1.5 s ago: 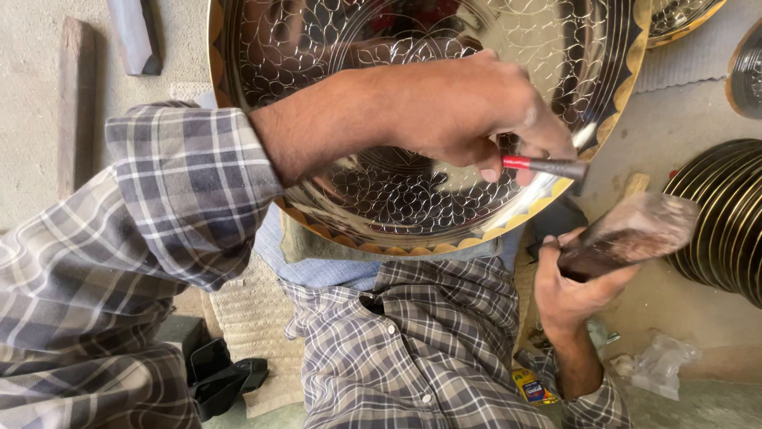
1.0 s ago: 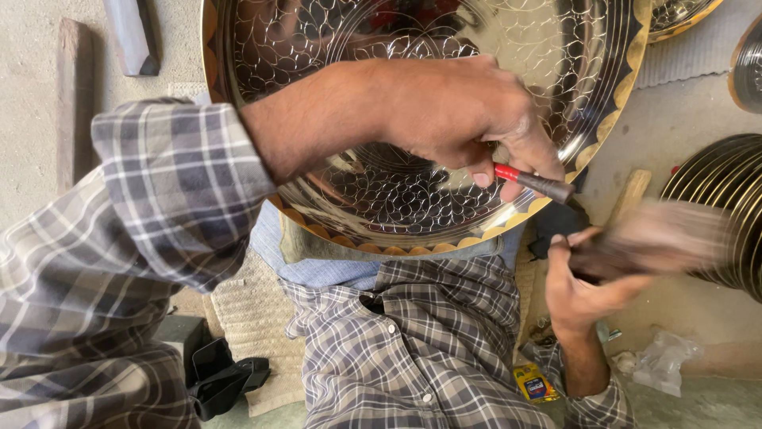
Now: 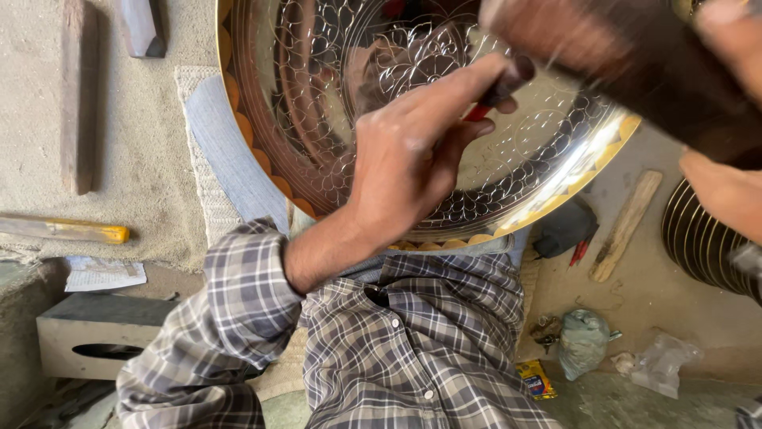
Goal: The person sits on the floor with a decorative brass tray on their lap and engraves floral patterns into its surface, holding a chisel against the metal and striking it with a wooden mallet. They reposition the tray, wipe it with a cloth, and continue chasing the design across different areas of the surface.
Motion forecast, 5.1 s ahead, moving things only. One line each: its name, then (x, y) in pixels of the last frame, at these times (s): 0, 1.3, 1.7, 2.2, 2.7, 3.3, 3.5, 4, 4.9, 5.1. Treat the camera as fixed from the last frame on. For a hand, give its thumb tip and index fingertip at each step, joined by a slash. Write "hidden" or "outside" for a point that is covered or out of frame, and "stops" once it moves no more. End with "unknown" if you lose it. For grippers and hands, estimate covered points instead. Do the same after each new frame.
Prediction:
metal chisel with red band: (495, 92) (543, 110) (550, 128) (551, 153) (539, 186) (533, 185) (529, 190) (529, 173) (449, 106) (435, 110)
dark wooden mallet: (643, 66) (741, 111) (741, 207) (645, 177) (666, 233) (630, 246) (657, 269) (652, 228) (629, 58) (642, 49)
left hand: (484, 112)/(500, 66) (523, 129)/(571, 87) (522, 137)/(582, 102) (511, 166)/(591, 133) (505, 189)/(558, 198) (500, 184)/(567, 203) (490, 189)/(550, 212) (501, 173)/(561, 173) (449, 122)/(451, 94) (442, 115)/(434, 89)
right hand: (682, 138)/(698, 138) (696, 172)/(702, 171) (691, 210)/(709, 195) (599, 229)/(702, 202) (566, 249)/(672, 252) (552, 248)/(656, 260) (556, 253)/(663, 270) (568, 241)/(661, 241) (636, 94)/(619, 43) (629, 113)/(605, 66)

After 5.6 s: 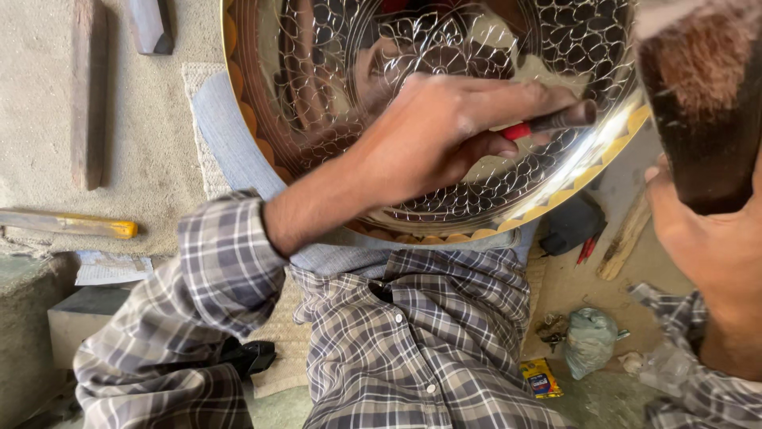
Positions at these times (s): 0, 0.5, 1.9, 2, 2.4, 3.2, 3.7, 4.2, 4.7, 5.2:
metal chisel with red band: (542, 123) (547, 150) (531, 155) (530, 171) (525, 181) (512, 127) (451, 106) (361, 36) (437, 37) (423, 44)
dark wooden mallet: (702, 101) (708, 247) (642, 205) (639, 210) (605, 223) (699, 234) (630, 67) (617, 55) (628, 40) (708, 6)
engraved brass tray with scalloped rim: (455, 42) (455, 42) (455, 42) (455, 42) (455, 42) (455, 42) (455, 42) (468, 39) (471, 44) (471, 46)
left hand: (525, 141)/(577, 91) (514, 160)/(587, 133) (506, 160)/(575, 137) (493, 169)/(574, 162) (487, 182)/(562, 190) (479, 150)/(537, 101) (451, 121)/(454, 79) (406, 66)/(350, 19) (444, 69)/(435, 8) (433, 68)/(419, 12)
right hand: (661, 169)/(683, 156) (649, 230)/(738, 207) (563, 240)/(661, 225) (565, 243)/(663, 232) (576, 251)/(667, 262) (632, 219)/(708, 192) (658, 152)/(681, 98) (687, 121)/(693, 49) (693, 117)/(687, 51) (642, 79)/(625, 15)

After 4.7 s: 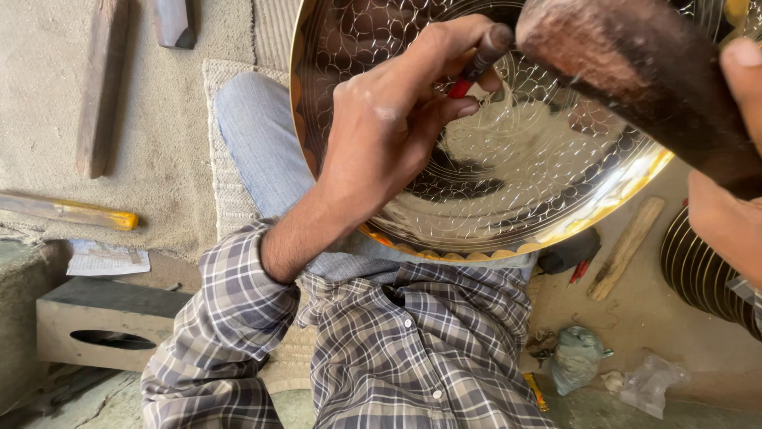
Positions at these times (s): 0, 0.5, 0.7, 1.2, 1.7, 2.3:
metal chisel with red band: (476, 67) (460, 71) (445, 70) (436, 79) (450, 76) (497, 95)
dark wooden mallet: (643, 81) (721, 59) (705, 47) (600, 56) (654, 75) (711, 95)
left hand: (476, 95)/(481, 42) (465, 92)/(464, 43) (455, 90)/(447, 44) (451, 93)/(423, 41) (464, 98)/(453, 47) (482, 125)/(506, 67)
right hand: (697, 158)/(700, 98) (653, 117)/(644, 58) (596, 89)/(579, 36) (579, 78)/(563, 37) (625, 105)/(621, 74) (676, 166)/(685, 149)

